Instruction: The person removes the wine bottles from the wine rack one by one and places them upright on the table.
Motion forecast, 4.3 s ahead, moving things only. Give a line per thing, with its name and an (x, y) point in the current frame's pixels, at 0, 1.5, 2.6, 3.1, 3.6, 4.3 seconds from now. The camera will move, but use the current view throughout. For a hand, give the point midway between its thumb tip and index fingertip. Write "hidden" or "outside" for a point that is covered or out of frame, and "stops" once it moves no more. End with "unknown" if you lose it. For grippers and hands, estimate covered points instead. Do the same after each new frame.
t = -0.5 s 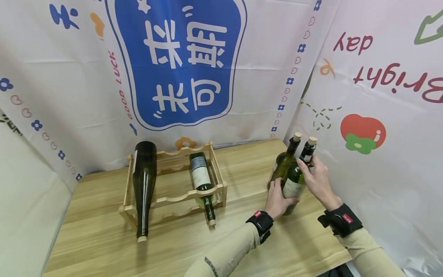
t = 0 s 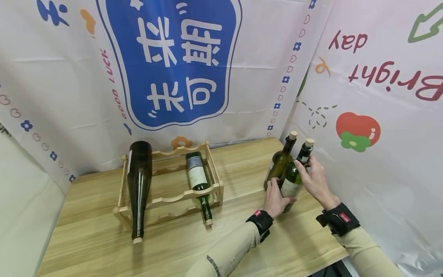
left hand: (282, 188) (282, 189) (254, 189) (228, 191) (203, 199) (181, 204)
right hand: (291, 160) (290, 163) (279, 178) (247, 181) (229, 182) (214, 183)

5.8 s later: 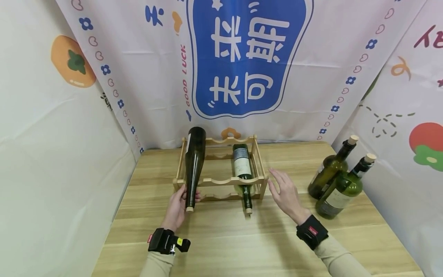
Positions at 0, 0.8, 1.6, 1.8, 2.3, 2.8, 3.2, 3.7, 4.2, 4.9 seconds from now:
tall tapered dark wine bottle: (195, 164) (195, 163) (194, 159) (197, 159) (214, 162) (225, 166) (235, 166) (248, 163) (261, 162) (271, 165)
left hand: (184, 186) (190, 186) (191, 183) (193, 184) (209, 190) (223, 197) (235, 198) (249, 195) (262, 195) (272, 196)
right hand: (263, 175) (258, 178) (232, 174) (228, 171) (217, 157) (222, 161) (231, 161) (244, 158) (257, 157) (268, 158)

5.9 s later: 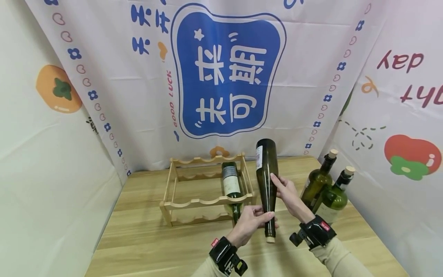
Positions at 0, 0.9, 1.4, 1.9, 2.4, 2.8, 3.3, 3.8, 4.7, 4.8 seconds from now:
tall tapered dark wine bottle: (268, 181) (275, 177) (278, 176) (281, 176) (285, 175) (291, 178) (295, 181) (298, 181) stops
left hand: (268, 213) (273, 204) (274, 198) (264, 189) (275, 180) (283, 183) (288, 186) (292, 186) stops
right hand: (264, 175) (269, 188) (266, 188) (274, 181) (274, 171) (281, 166) (291, 160) (294, 162) (296, 164) (297, 164)

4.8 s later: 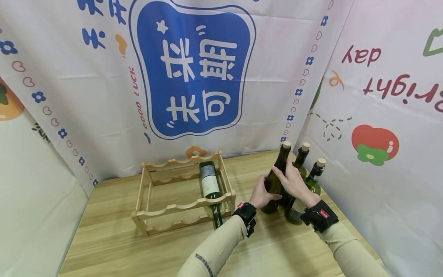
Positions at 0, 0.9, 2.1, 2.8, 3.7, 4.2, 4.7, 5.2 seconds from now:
green wine bottle with blue-gray and white label: (211, 190) (211, 190) (210, 191) (211, 192) (212, 198) (212, 208) (213, 216) (209, 223)
left hand: (270, 185) (266, 185) (212, 219) (215, 216) (215, 227) (215, 241) (213, 250) (203, 259)
right hand: (273, 160) (278, 166) (215, 193) (214, 193) (214, 192) (214, 193) (216, 195) (219, 201)

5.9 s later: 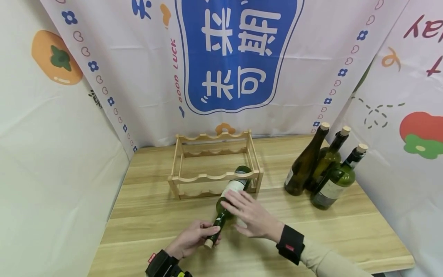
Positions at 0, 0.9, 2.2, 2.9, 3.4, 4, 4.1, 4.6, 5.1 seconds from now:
green wine bottle with blue-gray and white label: (231, 199) (229, 200) (237, 211) (243, 192) (246, 185) (248, 185) (249, 184) (263, 180) (282, 176)
left hand: (215, 231) (211, 225) (217, 177) (235, 197) (237, 196) (238, 194) (239, 193) (253, 189) (271, 187)
right hand: (223, 213) (209, 214) (224, 230) (237, 184) (246, 164) (250, 163) (251, 162) (266, 158) (285, 156)

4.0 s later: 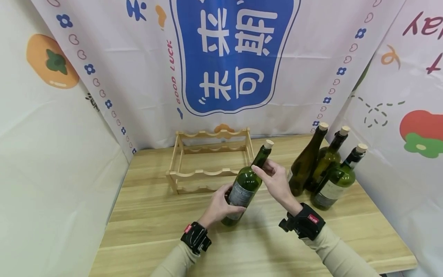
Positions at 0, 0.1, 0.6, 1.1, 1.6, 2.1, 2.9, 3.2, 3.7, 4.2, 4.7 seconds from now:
green wine bottle with blue-gray and white label: (246, 186) (247, 185) (261, 181) (280, 178) (298, 176) (309, 175) (312, 177) (312, 179) (313, 182) stops
left hand: (236, 196) (237, 195) (251, 190) (270, 188) (286, 188) (298, 187) (301, 188) (301, 189) stops
right hand: (248, 165) (249, 164) (264, 159) (283, 156) (301, 153) (311, 152) (310, 160) (310, 161) (311, 165) (315, 167) (320, 174)

